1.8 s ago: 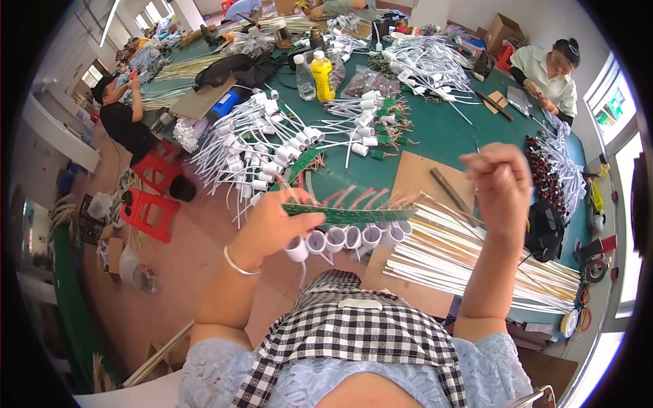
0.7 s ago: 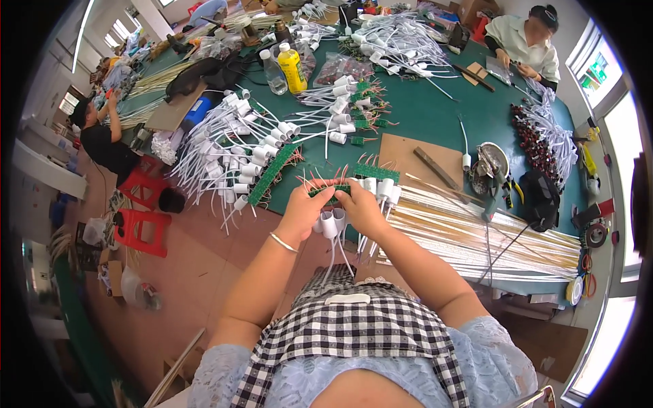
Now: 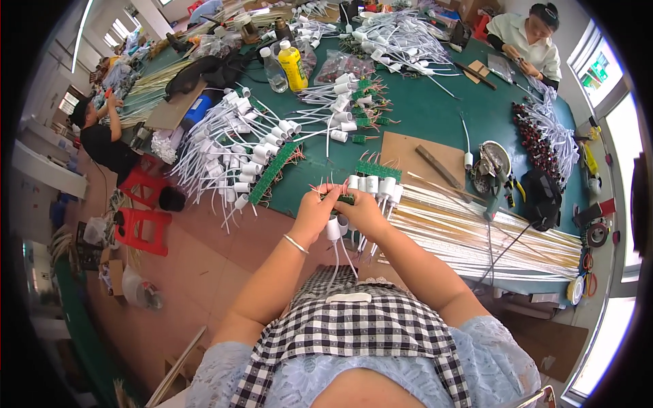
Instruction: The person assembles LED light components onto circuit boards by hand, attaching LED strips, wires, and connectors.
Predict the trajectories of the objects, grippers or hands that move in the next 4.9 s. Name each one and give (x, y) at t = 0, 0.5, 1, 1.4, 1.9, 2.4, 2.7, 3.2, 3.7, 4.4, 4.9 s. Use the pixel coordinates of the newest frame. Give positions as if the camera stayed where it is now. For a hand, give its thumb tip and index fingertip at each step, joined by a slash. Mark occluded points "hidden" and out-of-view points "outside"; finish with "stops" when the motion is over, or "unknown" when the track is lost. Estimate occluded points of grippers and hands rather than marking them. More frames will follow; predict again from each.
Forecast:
green circuit board strip with white sockets: (337, 199) (328, 194) (330, 190) (332, 109) (355, 109) (358, 108) (358, 108) (358, 108) (358, 108) hidden hidden
green circuit board section with white sockets: (377, 171) (377, 171) (377, 171) (377, 171) (377, 171) (377, 171) (377, 170) (350, 180) (342, 194) (318, 192) (341, 170)
left hand: (337, 189)/(342, 190) (323, 181)/(326, 182) (323, 169)/(303, 145) (304, 92)/(283, 64) (327, 134)/(326, 130) (350, 161)/(342, 162) (363, 179)/(355, 171) (340, 186)/(345, 177) (338, 194)/(339, 184) (329, 191)/(326, 183) (372, 166)/(377, 168)
right hand: (336, 204)/(336, 200) (326, 192)/(331, 191) (311, 195)/(310, 185) (340, 105)/(344, 101) (361, 92)/(363, 96) (397, 154)/(406, 144) (397, 177)/(405, 175) (363, 183)/(356, 178) (354, 195)/(352, 188) (373, 199)/(368, 193) (375, 189)/(371, 182)

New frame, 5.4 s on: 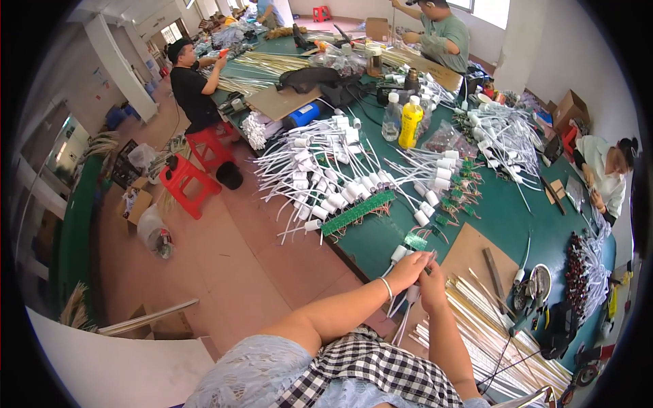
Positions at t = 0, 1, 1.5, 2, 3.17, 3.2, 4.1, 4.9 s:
green circuit board section with white sockets: (415, 242) (415, 242) (415, 242) (406, 264) (404, 279) (405, 280) (401, 243) (467, 174)
small green circuit board piece with white sockets: (425, 269) (450, 184) (458, 179) hidden hidden hidden hidden hidden
left hand: (427, 256)/(432, 254) (433, 188)/(429, 161) (408, 222)/(404, 219) (412, 258)/(414, 245) (409, 266)/(415, 258) (409, 266)/(414, 259) (418, 237)/(390, 178) (358, 218)/(362, 204)
right hand: (418, 266)/(418, 259) (462, 173)/(458, 175) (426, 260)/(434, 252) (408, 265)/(409, 257) (404, 275)/(399, 270) (403, 275)/(399, 269) (392, 242)/(395, 229) (474, 167)/(484, 178)

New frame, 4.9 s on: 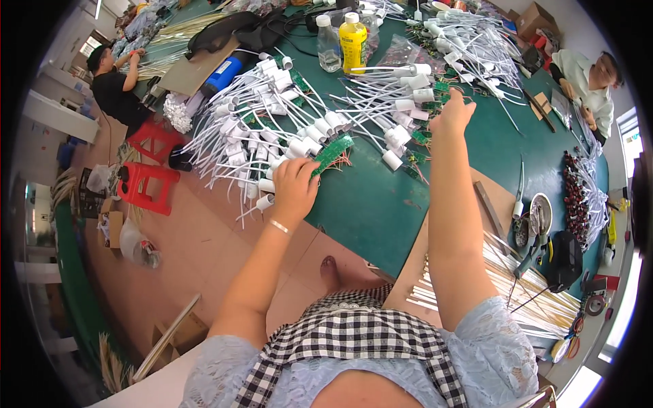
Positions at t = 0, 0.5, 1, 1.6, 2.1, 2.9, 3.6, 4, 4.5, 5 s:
green circuit board section with white sockets: (441, 97) (437, 110) hidden hidden hidden hidden hidden hidden hidden hidden
long green circuit board strip with white sockets: (311, 168) (296, 181) (309, 136) (432, 218) (437, 226) (404, 260) (385, 294) (386, 289) (392, 297) (384, 303)
left hand: (317, 180)/(315, 163) (308, 163)/(316, 149) (263, 117)/(248, 87) (428, 221)/(422, 164) (415, 238)/(402, 224) (394, 282)/(394, 260) (365, 294)/(374, 295) (377, 283)/(381, 291) (400, 299)/(387, 296) (398, 309)/(377, 302)
right hand: (449, 88)/(461, 99) (426, 140)/(426, 130) (287, 194)/(296, 61) (405, 187)/(420, 171) unknown

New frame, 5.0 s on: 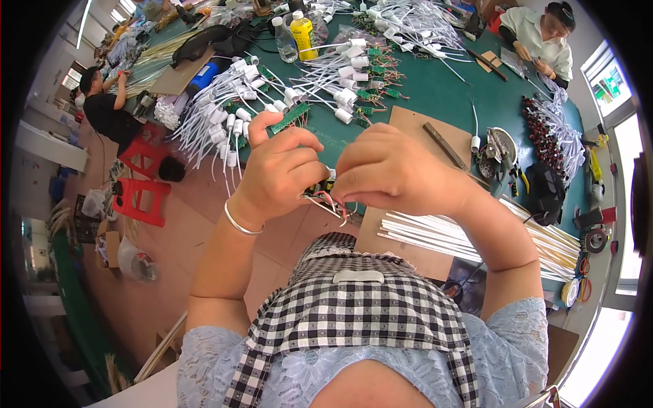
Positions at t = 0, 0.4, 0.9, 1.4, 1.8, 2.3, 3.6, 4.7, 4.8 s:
long green circuit board strip with white sockets: (326, 189) (328, 195) (329, 197) (344, 193) (340, 161) (349, 170) (337, 165) (335, 176) (327, 178)
left hand: (337, 186)/(315, 177) (330, 182)/(317, 183) (326, 184)/(319, 186) (325, 185)/(314, 183) (329, 172)/(312, 156) (335, 178)/(319, 162) (306, 158)/(302, 150) (297, 179)/(297, 159) (299, 189)/(300, 166)
right hand: (353, 200)/(347, 190) (347, 210)/(345, 198) (356, 210)/(353, 200) (365, 172)/(359, 166) (346, 179)/(340, 129) (343, 156)/(346, 145) (467, 70)/(457, 67) (407, 181)/(377, 131) (384, 209)/(354, 161)

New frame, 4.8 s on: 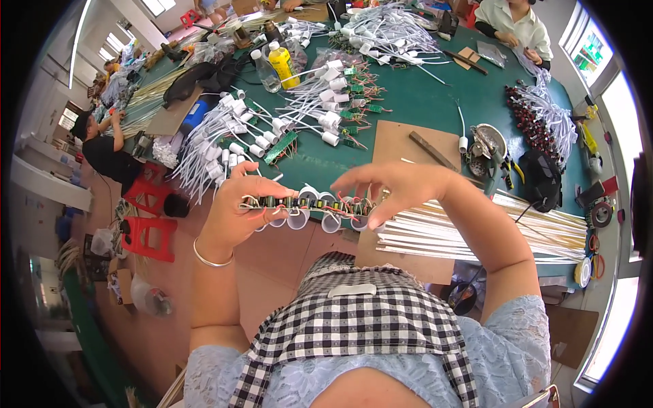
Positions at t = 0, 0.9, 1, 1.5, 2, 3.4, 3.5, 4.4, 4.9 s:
long green circuit board strip with white sockets: (311, 204) (305, 211) (307, 207) (304, 206) (312, 211) (319, 199) (319, 199) (303, 181) (365, 160)
left hand: (286, 217)/(284, 196) (278, 225)/(271, 207) (279, 219)/(271, 202) (277, 203)/(273, 191) (283, 208)/(283, 199) (288, 196)/(286, 191) (287, 195)/(286, 191) (262, 178)/(260, 170) (358, 151)/(350, 150)
right hand: (368, 226)/(336, 184) (366, 211)/(358, 206) (398, 205)/(387, 184) (340, 218)/(339, 198) (346, 201)/(353, 193) (351, 166)/(353, 164) (381, 132)/(382, 126) (410, 135)/(372, 117) (393, 153)/(391, 146)

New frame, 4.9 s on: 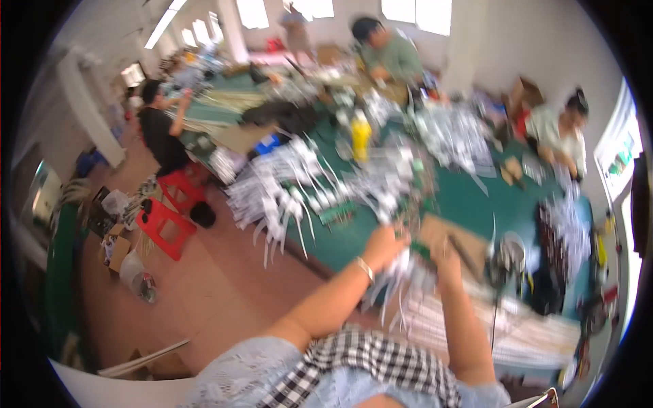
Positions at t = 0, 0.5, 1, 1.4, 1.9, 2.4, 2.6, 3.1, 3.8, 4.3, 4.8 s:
long green circuit board strip with white sockets: (410, 245) (392, 245) (385, 252) (391, 246) (390, 262) (386, 256) (387, 260) (383, 260) (363, 259) (363, 269) (400, 194)
left hand: (408, 236)/(401, 233) (388, 241)/(396, 234) (379, 248)/(387, 240) (389, 248)/(389, 237) (390, 258)/(391, 246) (371, 241)/(374, 233) (390, 257)/(384, 252) (384, 254)/(386, 246) (364, 251)/(363, 252) (379, 268)/(365, 228) (383, 223)/(380, 181)
right hand: (434, 245)/(434, 238) (408, 248)/(405, 241) (400, 255)/(397, 248) (401, 247)/(405, 246) (393, 267)/(392, 258) (405, 263)/(397, 249) (387, 264)/(389, 253) (379, 262)/(384, 259) (366, 259)/(373, 259) (353, 267)/(353, 260) (408, 181)/(407, 183)

